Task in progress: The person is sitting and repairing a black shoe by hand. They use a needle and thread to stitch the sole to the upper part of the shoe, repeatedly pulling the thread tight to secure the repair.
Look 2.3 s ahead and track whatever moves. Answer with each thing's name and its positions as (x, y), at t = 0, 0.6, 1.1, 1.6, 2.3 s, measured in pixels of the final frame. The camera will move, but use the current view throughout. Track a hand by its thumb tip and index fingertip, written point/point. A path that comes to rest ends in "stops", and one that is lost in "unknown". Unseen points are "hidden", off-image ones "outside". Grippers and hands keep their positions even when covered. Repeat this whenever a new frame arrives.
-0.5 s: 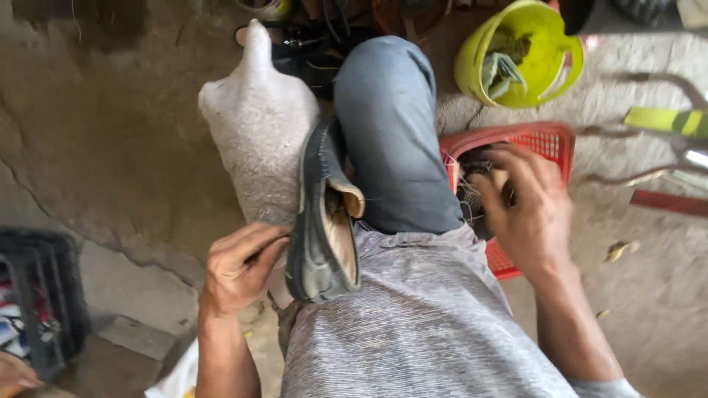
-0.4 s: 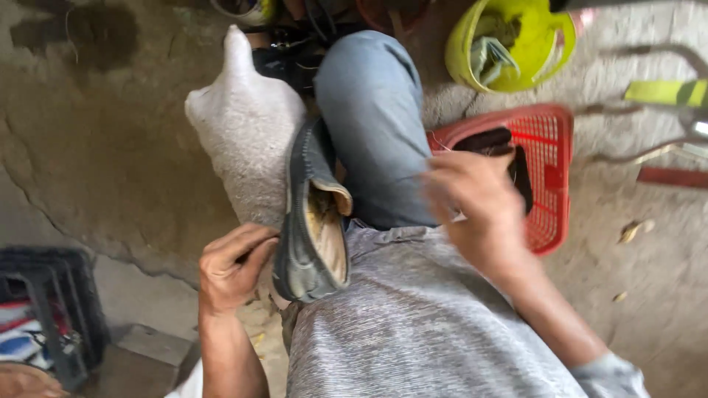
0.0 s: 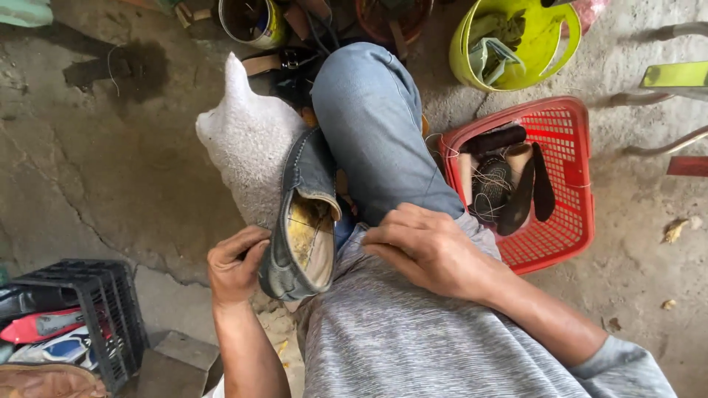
black leather loafer: (301, 219) (336, 211) (320, 211) (328, 213) (335, 208)
black stitching thread: (313, 228) hidden hidden (290, 257) (299, 230)
left hand: (271, 240)/(272, 235) (322, 245)/(333, 233) (324, 248)/(332, 241) (274, 286)/(258, 294) (292, 270)/(301, 265)
right hand: (370, 247)/(360, 239) (371, 217)/(353, 211) (371, 230)/(358, 209) (378, 217)/(368, 218) (450, 240)/(437, 258)

